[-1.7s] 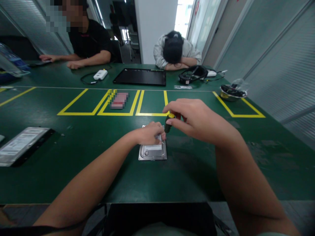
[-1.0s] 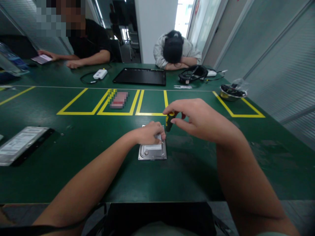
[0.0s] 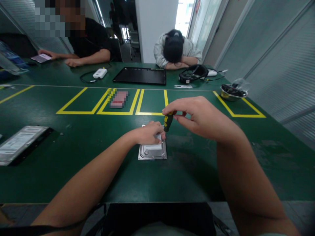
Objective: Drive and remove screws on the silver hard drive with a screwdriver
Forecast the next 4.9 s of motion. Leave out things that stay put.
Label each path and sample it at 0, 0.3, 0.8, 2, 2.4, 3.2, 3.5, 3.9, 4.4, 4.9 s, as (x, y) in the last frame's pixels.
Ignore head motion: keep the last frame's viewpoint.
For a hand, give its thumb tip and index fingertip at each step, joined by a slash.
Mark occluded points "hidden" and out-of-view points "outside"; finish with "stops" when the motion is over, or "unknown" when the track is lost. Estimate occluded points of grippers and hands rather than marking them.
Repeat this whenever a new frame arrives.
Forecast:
black and yellow screwdriver: (168, 123) (169, 121) (168, 121) (189, 115) (188, 130) (186, 131) (187, 132) (184, 134) stops
silver hard drive: (153, 145) (153, 145) (153, 145) (151, 142) (153, 142) (156, 140) (156, 140) (156, 139) stops
left hand: (160, 142)/(164, 140) (160, 142)/(164, 140) (160, 142)/(164, 138) (141, 164)/(146, 121) (143, 161)/(146, 120) (145, 160)/(147, 120) (146, 160)/(147, 120) (146, 159)/(147, 120) (147, 157)/(147, 119) (147, 156)/(148, 119)
right hand: (178, 116)/(164, 117) (172, 116)/(167, 114) (170, 119)/(168, 114) (183, 115)/(194, 112) (186, 130)/(194, 130) (188, 135)/(192, 134) (187, 135)/(191, 133) (169, 154)/(171, 135) (166, 155)/(167, 137) (171, 154)/(172, 141)

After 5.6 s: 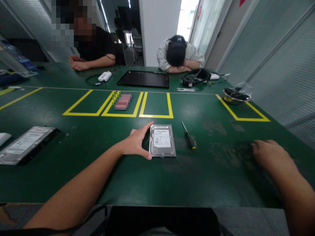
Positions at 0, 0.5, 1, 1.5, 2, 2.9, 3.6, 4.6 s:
left hand: (153, 158)/(153, 122) (152, 158)/(153, 122) (152, 158)/(153, 121) (152, 159)/(153, 121) (152, 160)/(152, 121) (158, 145)/(157, 143) (159, 147)/(161, 145) (157, 146)/(157, 144)
right hand: (252, 146)/(253, 149) (256, 148)/(257, 152) (258, 145)/(258, 149) (203, 133)/(202, 135) (159, 146)/(159, 149) (163, 146)/(161, 148) stops

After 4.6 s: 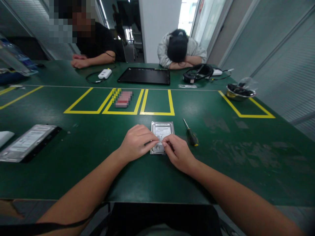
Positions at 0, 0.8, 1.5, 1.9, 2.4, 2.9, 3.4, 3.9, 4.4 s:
left hand: (158, 143)/(158, 141) (157, 139)/(159, 140) (148, 143)/(148, 145) (152, 151)/(152, 152) (152, 153)/(153, 153) (152, 153)/(153, 153) (152, 154)/(153, 153) (152, 155)/(153, 154) (146, 153)/(146, 150)
right hand: (165, 144)/(163, 146) (165, 143)/(158, 140) (165, 146)/(160, 147) (165, 146)/(160, 148) (165, 147)/(160, 149) stops

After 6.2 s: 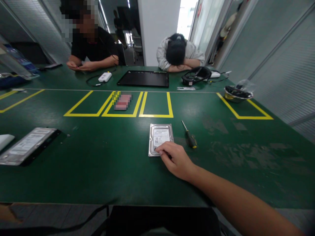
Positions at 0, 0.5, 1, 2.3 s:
black and yellow screwdriver: (190, 136) (190, 136) (185, 127) (167, 134)
right hand: (162, 153)/(156, 153) (162, 153)/(156, 154) (184, 136)/(185, 132) (170, 133)/(170, 127)

